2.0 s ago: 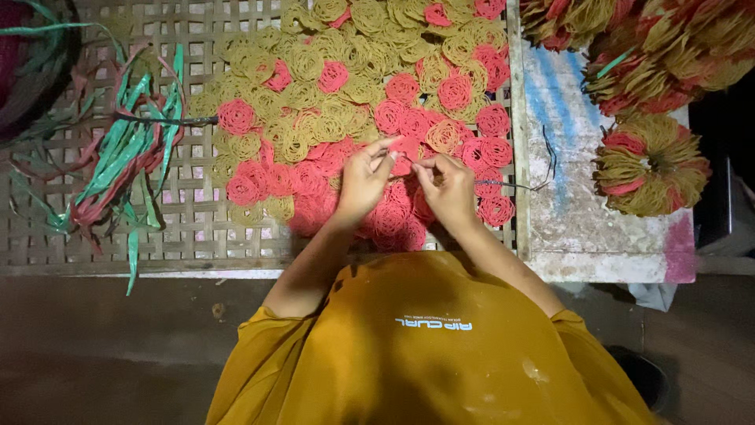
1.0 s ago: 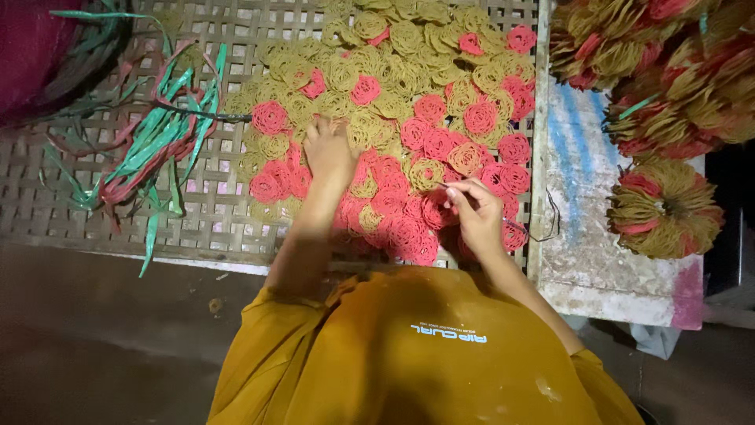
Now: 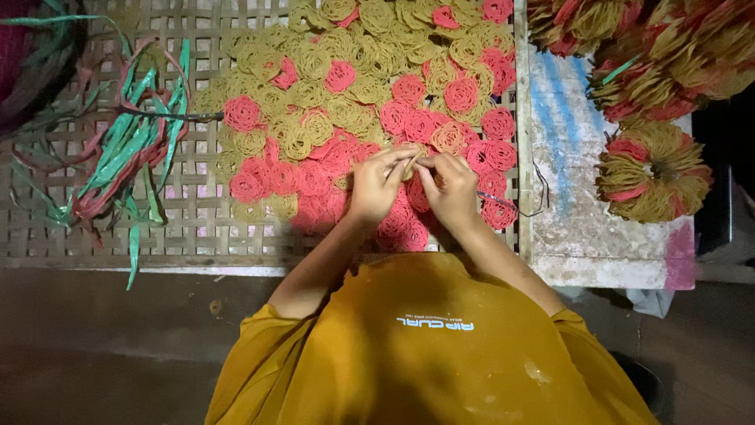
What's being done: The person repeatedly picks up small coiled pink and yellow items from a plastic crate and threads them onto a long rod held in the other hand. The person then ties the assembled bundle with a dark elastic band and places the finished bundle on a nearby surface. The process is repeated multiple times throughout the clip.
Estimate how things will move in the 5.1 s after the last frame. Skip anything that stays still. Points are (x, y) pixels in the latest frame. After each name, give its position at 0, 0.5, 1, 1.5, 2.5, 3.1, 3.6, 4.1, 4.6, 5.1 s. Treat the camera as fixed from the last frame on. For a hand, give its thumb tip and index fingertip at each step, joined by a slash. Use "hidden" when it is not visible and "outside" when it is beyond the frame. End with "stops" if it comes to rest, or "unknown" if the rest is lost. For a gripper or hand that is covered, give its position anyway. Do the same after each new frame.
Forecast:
dark threading rod with cord and strung coils: (446, 183) (446, 188) (437, 184) (439, 183) (440, 181) (428, 186) stops
yellow coiled cracker: (412, 161) (425, 191) (418, 191) (418, 190) hidden hidden hidden hidden hidden hidden
yellow coiled cracker: hidden hidden (304, 134) (403, 153) (417, 187) (412, 191) stops
yellow coiled cracker: hidden hidden hidden hidden hidden (392, 144) (397, 151) (401, 152) stops
left hand: (403, 162)/(417, 148) (411, 162)/(416, 149) (302, 143)/(302, 134) (387, 160)/(395, 143) (370, 142)/(353, 125) (384, 152)/(387, 127) (388, 158)/(394, 135) (392, 160)/(398, 135) (394, 160)/(400, 136) (396, 164)/(402, 139)
right hand: (419, 167)/(423, 163) (434, 173)/(429, 170) (419, 173)/(416, 167) (419, 166)/(420, 168) (444, 169)/(437, 169) (413, 169)/(407, 176) stops

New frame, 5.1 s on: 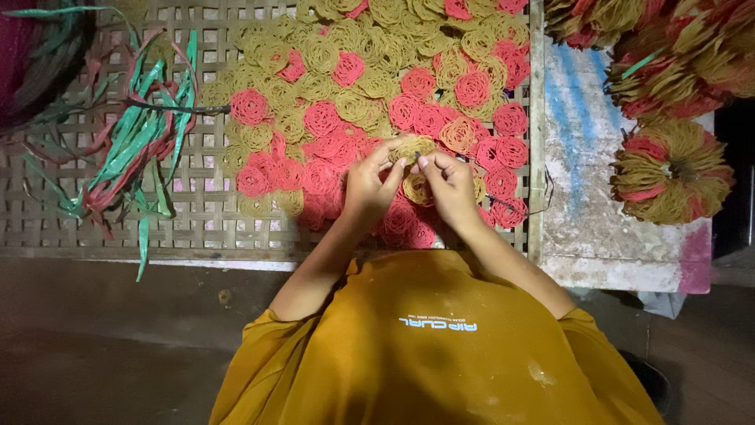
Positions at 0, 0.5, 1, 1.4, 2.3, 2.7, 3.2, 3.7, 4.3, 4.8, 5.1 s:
dark threading rod with cord and strung coils: (432, 185) (432, 186) (434, 186) (433, 186) (448, 190) (448, 189) (449, 194) (446, 192) (433, 188) (427, 182) (431, 181)
yellow coiled cracker: (412, 150) (415, 151) (415, 154) (416, 156) (430, 179) (427, 183) (434, 182) (429, 180) (417, 183) stops
left hand: (403, 161)/(410, 136) (407, 164)/(412, 140) (408, 167)/(413, 146) (397, 167)/(415, 152) (423, 192)/(424, 173) (417, 186)/(426, 169) (425, 186)/(426, 169) (422, 177)/(422, 170) (416, 160)/(415, 157) (409, 128)/(410, 122) (413, 162)/(414, 131)
right hand: (422, 160)/(415, 169) (423, 160)/(417, 168) (422, 162)/(426, 171) (422, 165)/(428, 172) (439, 180)/(438, 174) (436, 181)/(439, 180) (442, 187)/(439, 180) (441, 182)/(441, 179) (427, 177)/(427, 155) (432, 150)/(428, 148) (443, 153)/(441, 147)

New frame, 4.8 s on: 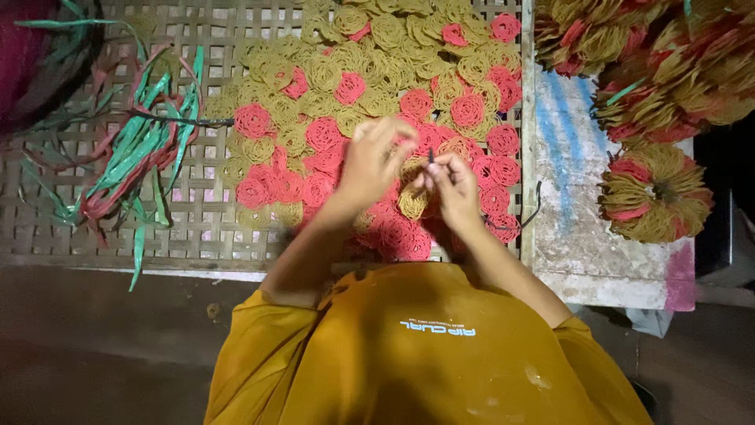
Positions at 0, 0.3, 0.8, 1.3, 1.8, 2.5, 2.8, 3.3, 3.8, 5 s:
yellow coiled cracker: (414, 171) (415, 168) (405, 158) (419, 187) (407, 202) (407, 201) (407, 201) hidden hidden hidden
yellow coiled cracker: hidden hidden hidden hidden hidden (400, 156) (402, 158) (408, 184) (404, 197) hidden
left hand: (408, 146)/(409, 140) (410, 178)/(412, 149) (396, 164)/(401, 147) (409, 177)/(419, 174) (345, 126)/(356, 104) (387, 160)/(402, 144) (388, 160)/(404, 144) (396, 172)/(409, 162) (366, 107)/(392, 89) (398, 166)/(412, 156)
right hand: (429, 166)/(426, 165) (440, 170)/(438, 164) (419, 170)/(416, 173) (438, 181)/(439, 164) (424, 184)/(418, 178) (416, 170)/(417, 171) (418, 171)/(420, 173) (426, 176)/(425, 169) (427, 173)/(420, 171) (415, 172)/(416, 170)

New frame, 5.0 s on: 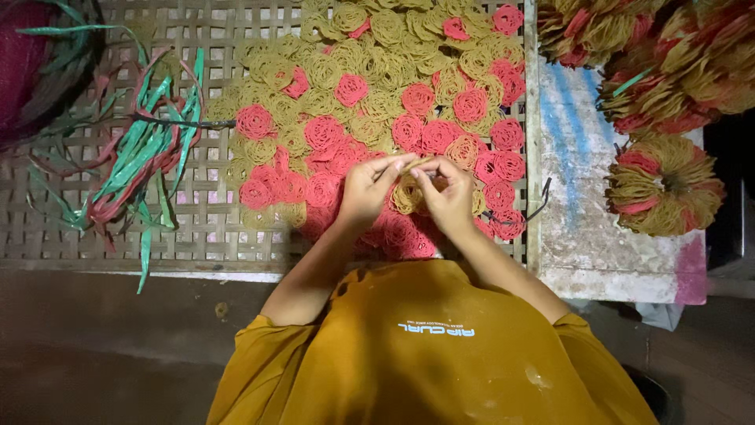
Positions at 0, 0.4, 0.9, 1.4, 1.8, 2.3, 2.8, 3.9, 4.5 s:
yellow coiled cracker: (415, 164) (407, 192) (406, 190) hidden hidden hidden hidden hidden hidden
yellow coiled cracker: hidden hidden (370, 125) (396, 151) (411, 155) (410, 175) (408, 184) (402, 188) hidden
yellow coiled cracker: hidden hidden hidden hidden hidden hidden hidden (394, 140) (404, 185)
left hand: (400, 163)/(414, 153) (409, 154)/(417, 135) (365, 118)/(368, 113) (384, 149)/(389, 139) (400, 161)/(410, 148) (399, 172)/(409, 163) (392, 159)/(403, 148) (379, 141)/(386, 129) (404, 160)/(408, 151)
right hand: (417, 169)/(419, 167) (419, 169)/(416, 166) (421, 166)/(417, 165) (417, 164)/(415, 165) (416, 165)/(416, 168) (414, 180)/(413, 183) (429, 169)/(428, 152) (411, 158)/(408, 163) (422, 165)/(424, 147)

